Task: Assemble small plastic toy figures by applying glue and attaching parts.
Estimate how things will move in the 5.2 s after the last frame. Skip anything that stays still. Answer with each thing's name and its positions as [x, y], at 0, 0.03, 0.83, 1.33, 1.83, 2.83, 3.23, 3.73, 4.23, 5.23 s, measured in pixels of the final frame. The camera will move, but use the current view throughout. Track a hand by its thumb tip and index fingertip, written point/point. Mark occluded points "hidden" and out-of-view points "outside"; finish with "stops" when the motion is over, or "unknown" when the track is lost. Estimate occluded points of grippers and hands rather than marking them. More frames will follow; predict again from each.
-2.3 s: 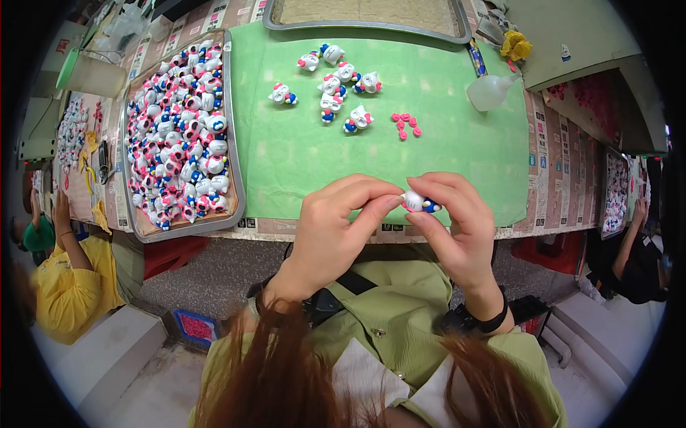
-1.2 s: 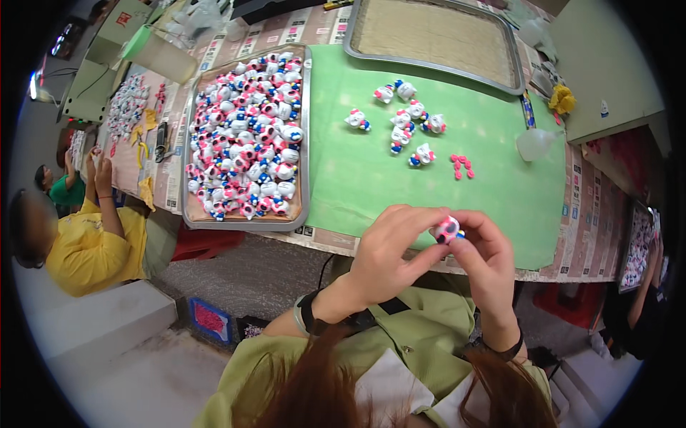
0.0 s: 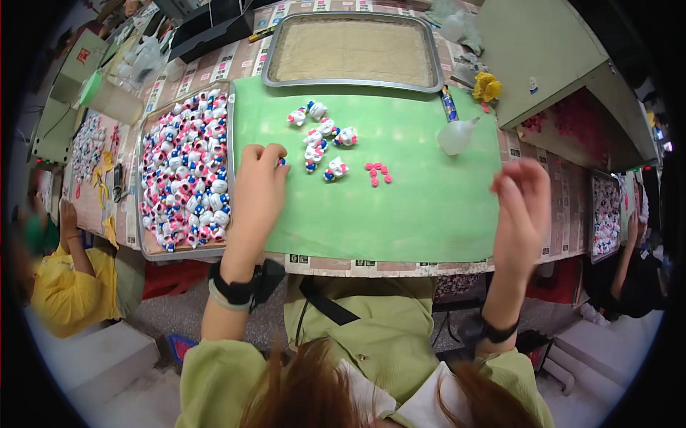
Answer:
white and blue cat figure: [281, 163] [281, 163] [354, 220] [356, 224] [358, 224] [316, 210] [325, 213] [328, 218] stops
translucent glue bottle: [456, 137] [456, 137] [440, 246] [432, 260] [431, 256] [464, 92] [477, 104] stops
blue and yellow lighter: [449, 104] [449, 104] [449, 104] [449, 104] [449, 104] [449, 104] [468, 111] [493, 120] [516, 107] [509, 96]
left hand: [282, 169]/[281, 154] [283, 171]/[281, 156] [359, 236]/[356, 206] [364, 239]/[360, 211] [366, 240]/[362, 210] [320, 223]/[315, 201] [326, 224]/[326, 203] [333, 230]/[330, 206] [335, 231]/[331, 207] [337, 235]/[332, 208]
right hand: [512, 196]/[526, 172] [495, 172]/[512, 145] [419, 264]/[453, 234] [406, 278]/[444, 246] [405, 274]/[440, 244] [458, 103]/[470, 93] [444, 124]/[449, 116] [486, 136]/[477, 131] [499, 99]/[506, 125] [498, 95]/[503, 114]

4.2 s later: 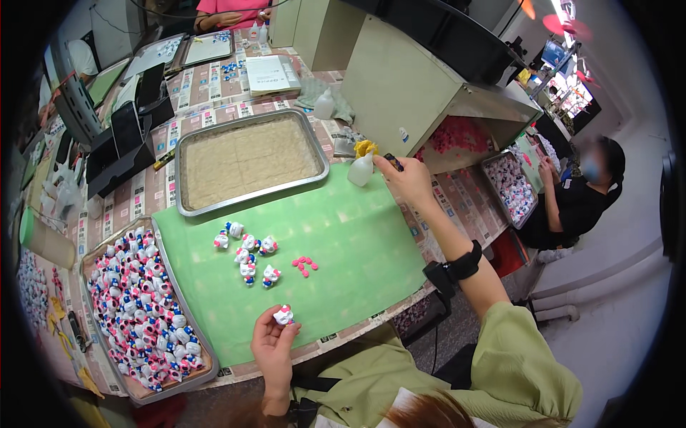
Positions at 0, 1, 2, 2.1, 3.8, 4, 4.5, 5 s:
white and blue cat figure: [284, 317] [285, 317] [286, 316] hidden [288, 318] [288, 317] [306, 311] [315, 311]
translucent glue bottle: [361, 170] [361, 170] [361, 170] [361, 170] [390, 135] [390, 135] [400, 233] [380, 301]
blue and yellow lighter: [393, 163] [385, 154] [386, 154] [388, 154] [355, 215] stops
right hand: [378, 161]/[391, 177] [375, 156]/[385, 168] [377, 155]/[384, 167] [377, 155]/[386, 167] [380, 138]/[396, 130] [380, 139]/[395, 131] [409, 232]/[403, 220] [378, 312]/[388, 283]

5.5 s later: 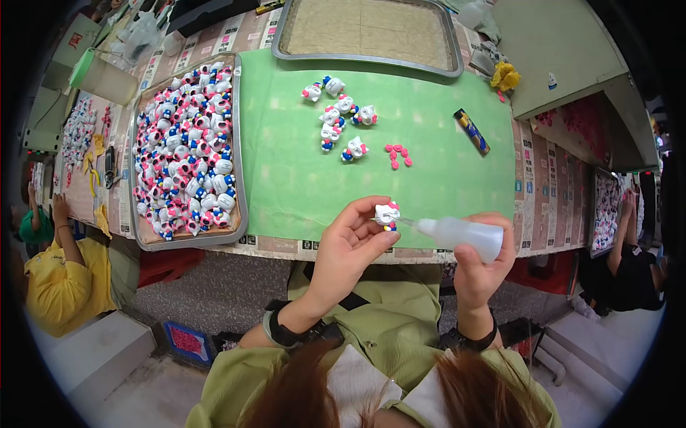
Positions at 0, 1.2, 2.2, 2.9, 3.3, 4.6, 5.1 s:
white and blue cat figure: [387, 216] [377, 213] [348, 204] [398, 219] [397, 219] [395, 223] [389, 219]
translucent glue bottle: [465, 236] [484, 230] [465, 119] stops
tiny pink toy sunglasses: [406, 157] [406, 157] [405, 155] [396, 195] [396, 197] [393, 198] [407, 199]
left hand: [392, 236]/[387, 200] [379, 231]/[374, 196] [353, 220]/[346, 189] [399, 237]/[401, 205] [399, 236]/[401, 205] [394, 239]/[398, 210] [390, 236]/[392, 207]
right hand: [451, 248]/[478, 224] [475, 234]/[493, 217] [416, 157]/[416, 147] [411, 207]/[408, 194] [409, 213]/[409, 204] [408, 204]/[406, 200] [415, 212]/[414, 201]

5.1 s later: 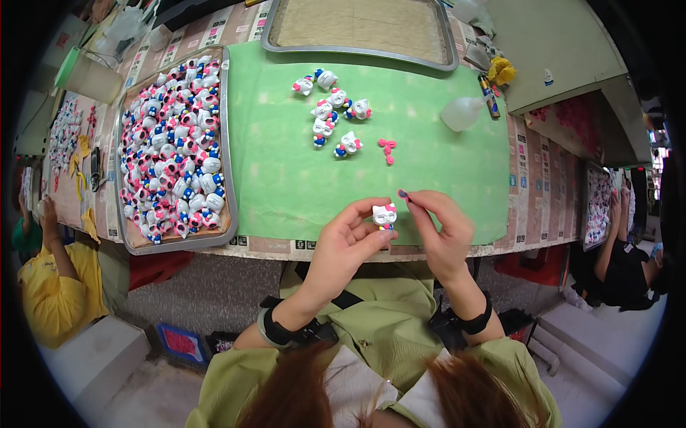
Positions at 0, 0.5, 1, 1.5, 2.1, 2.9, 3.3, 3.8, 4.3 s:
white and blue cat figure: [385, 216] [383, 217] [389, 221] [393, 236] [384, 224] stops
tiny pink toy sunglasses: [404, 196] [385, 220] [392, 229] [392, 245] [381, 230] [380, 230] [380, 227] [385, 225] [392, 232]
left hand: [387, 234]/[388, 204] [385, 231]/[381, 200] [384, 236]/[387, 202] [387, 249]/[392, 227] [372, 228]/[386, 201] [373, 225]/[383, 207] [374, 224]/[385, 205] [372, 217]/[385, 208] [385, 241]/[386, 211]
right hand: [411, 209]/[411, 197] [406, 233]/[396, 214] [405, 236]/[402, 211] [404, 244]/[402, 226] [387, 241]/[397, 209] [385, 240]/[394, 216] [383, 242]/[397, 215] [387, 240]/[399, 211] [403, 235]/[400, 212]

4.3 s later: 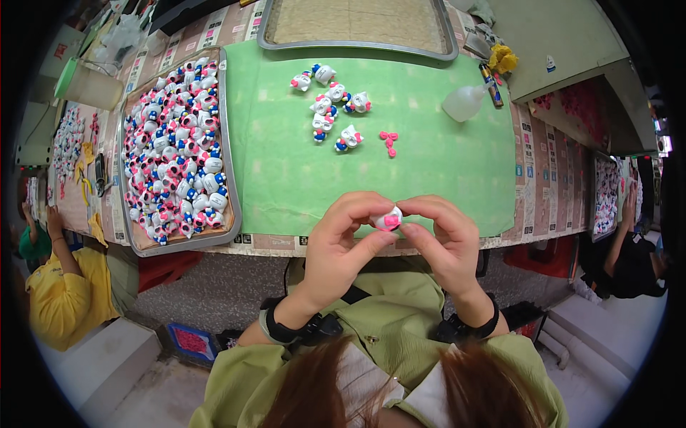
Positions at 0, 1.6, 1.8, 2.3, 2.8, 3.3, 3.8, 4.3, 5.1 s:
white and blue cat figure: [322, 125] [370, 188] [373, 192] [379, 195] [374, 192] [373, 194] [343, 188] [354, 194] [383, 201]
translucent glue bottle: [463, 103] [468, 212] [477, 229] [467, 228] [476, 225] [473, 227] [467, 113] [462, 115] [462, 115]
tiny pink toy sunglasses: [390, 149] [390, 149] [390, 149] [390, 149] [390, 149] [390, 149] [390, 149] [392, 165] [396, 197]
left hand: [388, 235]/[388, 205] [380, 206]/[371, 172] [380, 210]/[372, 174] [387, 214]/[378, 176] [378, 212]/[372, 177] [377, 214]/[371, 178] [341, 204]/[341, 168] [354, 209]/[356, 179] [385, 213]/[383, 184]
right hand: [406, 229]/[402, 206] [445, 232]/[470, 193] [446, 249]/[483, 213] [438, 246]/[474, 213] [446, 244]/[483, 213] [445, 241]/[481, 214] [465, 117]/[484, 103] [396, 150]/[396, 142] [417, 205]/[412, 193]

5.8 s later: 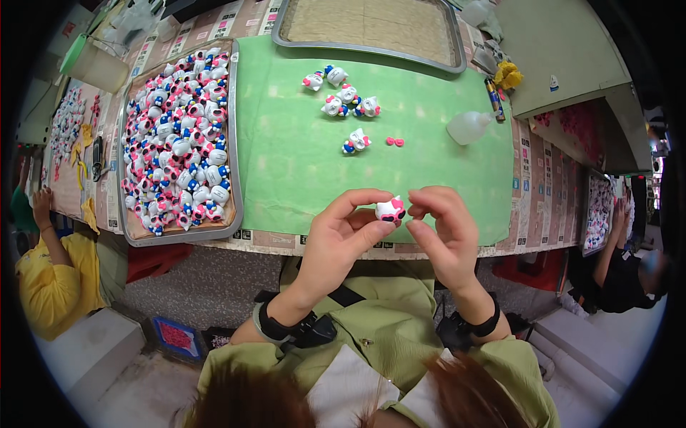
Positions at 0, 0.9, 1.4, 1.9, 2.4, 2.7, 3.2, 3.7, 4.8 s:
white and blue cat figure: [391, 211] [392, 216] [400, 230] [402, 219] [399, 219] [399, 225] [398, 226] [401, 217] [398, 218]
tiny pink toy sunglasses: [393, 217] [392, 226] [402, 238] [407, 229] [405, 229] [400, 234] [398, 235] [402, 224] [400, 225]
left hand: [387, 227]/[389, 194] [387, 233]/[385, 198] [396, 249]/[395, 210] [384, 229]/[394, 200] [385, 233]/[393, 201] [385, 239]/[392, 211] [383, 238]/[392, 213] [387, 227]/[394, 200] [389, 221]/[395, 203]
right hand: [411, 223]/[411, 199] [407, 232]/[407, 207] [409, 244]/[428, 211] [407, 238]/[434, 204] [409, 235]/[418, 207] [412, 241]/[413, 215] [409, 241]/[411, 220] [417, 221]/[406, 200] [413, 221]/[404, 204]

